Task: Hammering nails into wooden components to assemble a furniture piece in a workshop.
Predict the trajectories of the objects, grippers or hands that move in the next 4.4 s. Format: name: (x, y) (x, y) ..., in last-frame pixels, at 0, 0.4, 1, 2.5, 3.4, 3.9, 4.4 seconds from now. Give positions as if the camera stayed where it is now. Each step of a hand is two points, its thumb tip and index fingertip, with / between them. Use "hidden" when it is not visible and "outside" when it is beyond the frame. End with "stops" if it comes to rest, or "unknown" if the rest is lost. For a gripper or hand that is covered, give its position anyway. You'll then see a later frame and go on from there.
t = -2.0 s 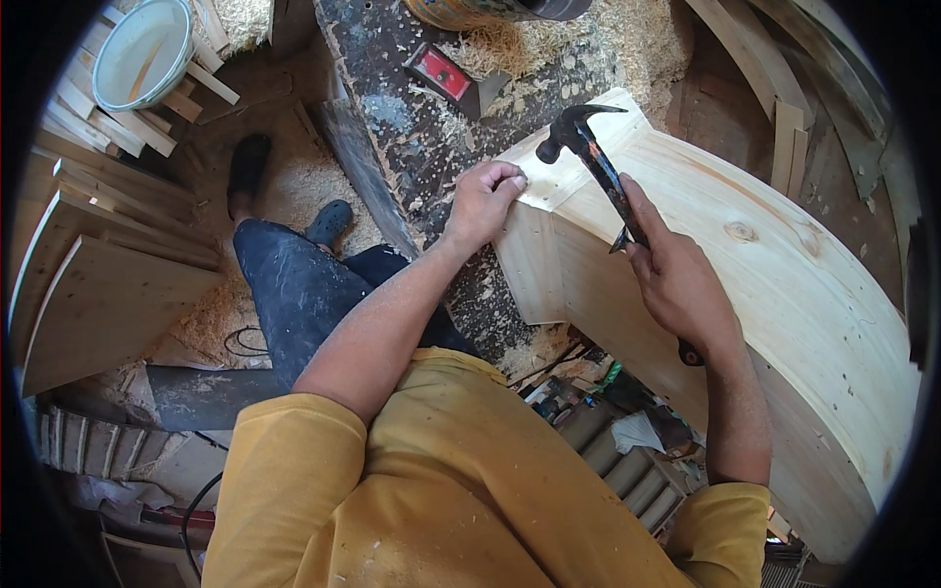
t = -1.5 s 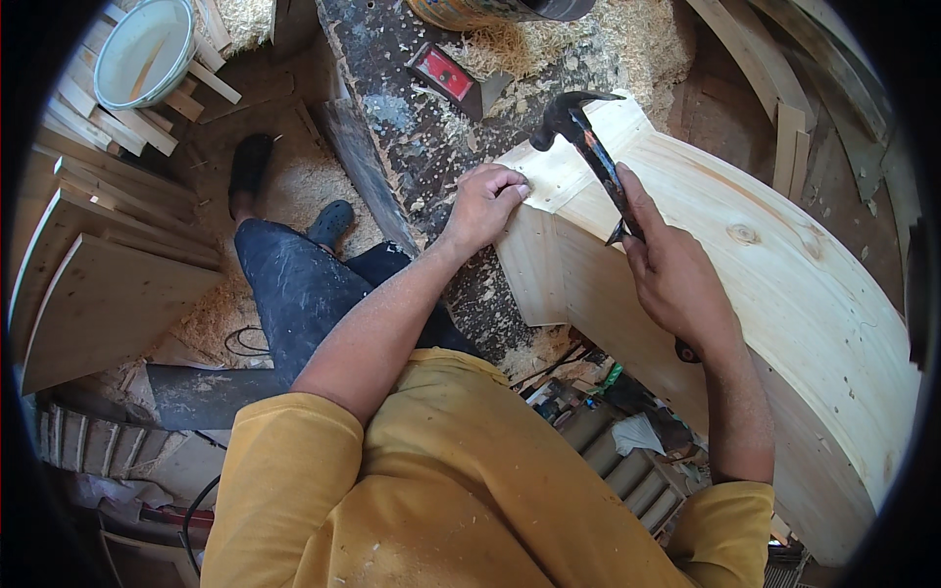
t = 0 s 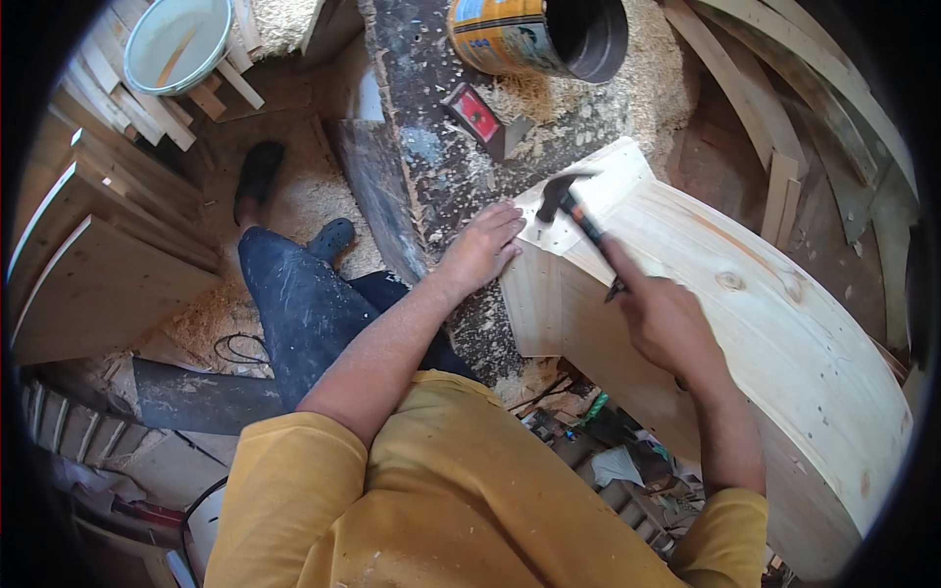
claw hammer with black and orange handle: (591, 235) (633, 188) (611, 212) (738, 282) (668, 194) (747, 248) (697, 264)
metal nail punch with round flat head: (615, 290) (626, 263) (605, 279) (523, 189) (540, 194) (494, 156) (529, 171)
left hand: (514, 250)/(521, 221) (512, 249)/(519, 222) (514, 247)/(521, 222) (531, 211)/(530, 195) (538, 223)/(534, 213) (514, 179)/(511, 171) (528, 198)/(525, 189)
right hand: (629, 291)/(614, 227) (633, 289)/(643, 217) (623, 307)/(624, 238) (701, 336)/(714, 297) (682, 267)/(685, 197) (726, 302)/(750, 254) (683, 318)/(707, 272)

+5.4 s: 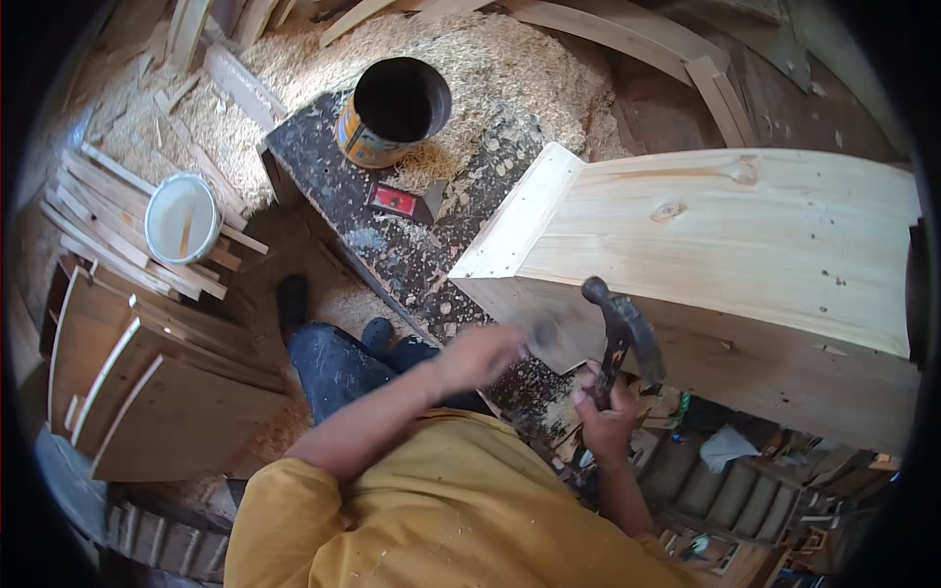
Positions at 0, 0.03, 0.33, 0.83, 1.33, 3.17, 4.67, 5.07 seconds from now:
claw hammer with black and orange handle: (613, 360) (619, 369) (629, 427) (565, 484) (590, 400) (594, 427) stops
metal nail punch with round flat head: (538, 340) (551, 367) (539, 439) (532, 478) hidden hidden hidden (673, 384)
curved wooden cabinet: (706, 279) (706, 279) (706, 279) (628, 243) (668, 276) (689, 237) (683, 313) (674, 329)
left hand: (512, 328)/(516, 321) (521, 364)/(530, 355) (504, 437)/(519, 416) (486, 269)/(483, 240) (800, 374)/(822, 275) (788, 311)/(795, 192) (756, 419)/(798, 324) (744, 246)/(741, 203)
right hand: (575, 393)/(588, 359) (572, 401)/(587, 368) (554, 448)/(566, 428) (531, 482)/(536, 474) (556, 404)/(567, 398) (737, 268)/(741, 254) (690, 332)/(700, 316) (683, 373)/(697, 343)

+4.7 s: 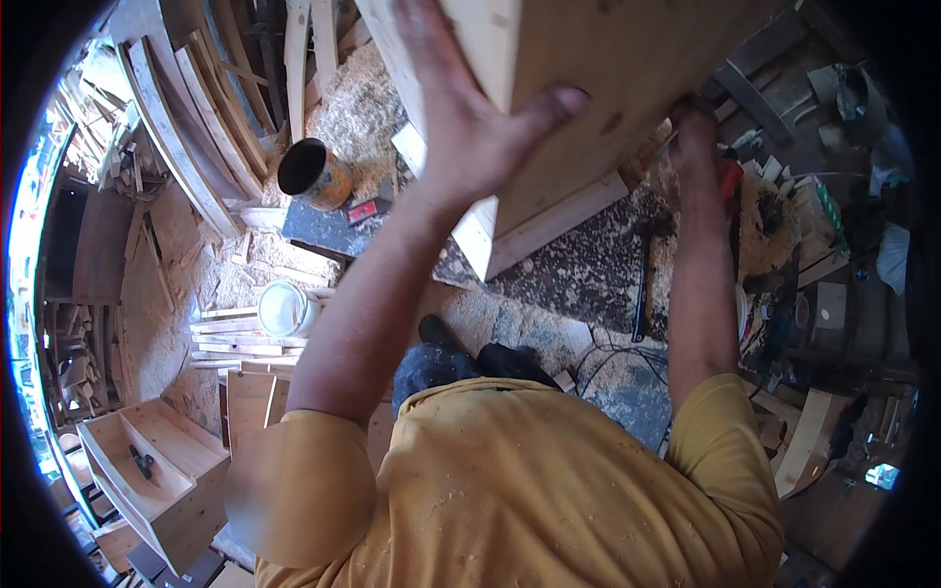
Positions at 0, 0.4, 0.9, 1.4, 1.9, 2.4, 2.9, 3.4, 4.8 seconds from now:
claw hammer with black and orange handle: (643, 282) (643, 282) (641, 270) (619, 294) (560, 279) (559, 254) (565, 252) (563, 257) (562, 262)
metal nail punch with round flat head: hidden (667, 172) (644, 261) (626, 314) (578, 293) (579, 258) (587, 254) (582, 264) (588, 299)
curved wooden cabinet: (544, 96) (510, 119) (491, 100) stops
left hand: (585, 87)/outside (320, 67)/(345, 33) (414, 222)/(409, 224) (500, 226)/(487, 230) (508, 232)/(492, 238) (488, 247)/(497, 236) (489, 243)/(500, 235) (494, 245)/(498, 239) (452, 229)/(447, 216)
right hand: (669, 107)/(667, 83) (654, 150)/(651, 107) (626, 286)/(637, 284) (614, 309)/(615, 302) (564, 293)/(562, 299) (566, 266)/(569, 275) (572, 264)/(578, 274) (564, 268)/(567, 276) (569, 306)/(566, 303)

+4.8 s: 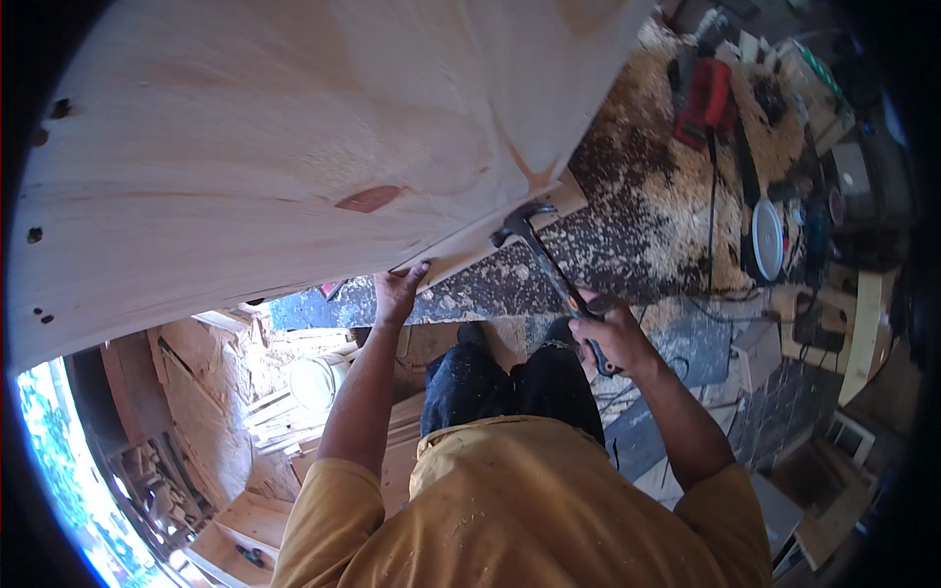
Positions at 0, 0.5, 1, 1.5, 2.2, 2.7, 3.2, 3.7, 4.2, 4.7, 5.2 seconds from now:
claw hammer with black and orange handle: (553, 272) (562, 276) (575, 269) (597, 251) (581, 275) (581, 287) (655, 312) (668, 289) (665, 269) (668, 253) (646, 256)
metal nail punch with round flat head: (595, 307) (605, 281) hidden hidden hidden hidden hidden hidden (693, 298) (689, 293) (673, 297)
small steel nail: hidden hidden hidden hidden hidden hidden hidden (524, 256) (535, 226) (539, 212) (540, 212)
left hand: (426, 268)/(416, 255) (422, 264)/(417, 260) (416, 273)/(408, 269) (411, 279)/(406, 277) (402, 271)/(401, 269) (410, 277)/(393, 265) (533, 269)/(520, 254) (534, 259)/(521, 249) (542, 233)/(538, 231) (545, 218)/(545, 212) (540, 220)/(543, 211)
right hand: (575, 324)/(572, 320) (583, 311)/(588, 318) (605, 281)/(601, 287) (636, 266)/(614, 264) (587, 299)/(588, 306) (596, 323)/(597, 320) (653, 353)/(651, 334) (679, 335)/(670, 320) (674, 309)/(676, 308) (668, 295)/(681, 295) (652, 284)/(657, 269)

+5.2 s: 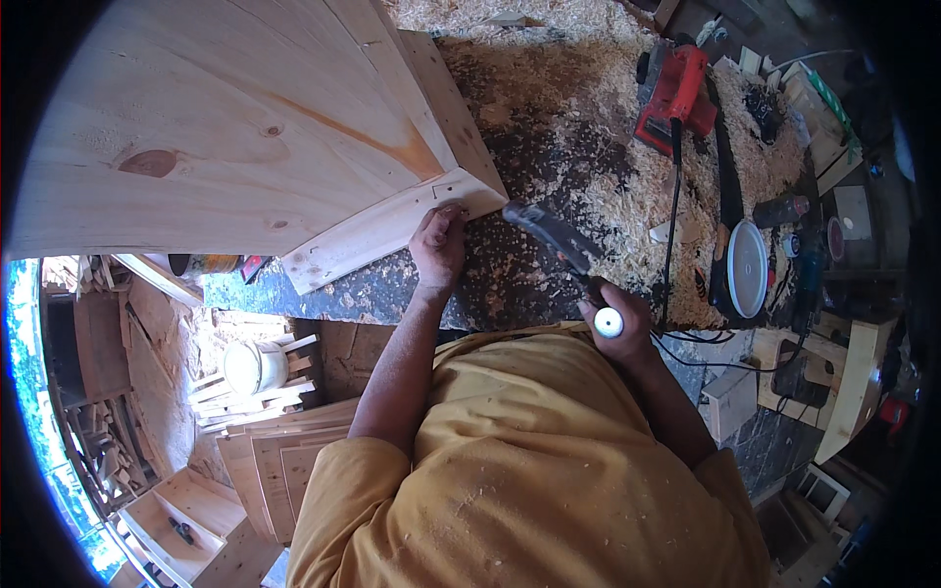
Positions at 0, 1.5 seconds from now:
claw hammer with black and orange handle: (578, 269) (556, 250)
metal nail punch with round flat head: (609, 323) (596, 300)
right hand: (583, 305)/(590, 286) (566, 280)/(571, 262)

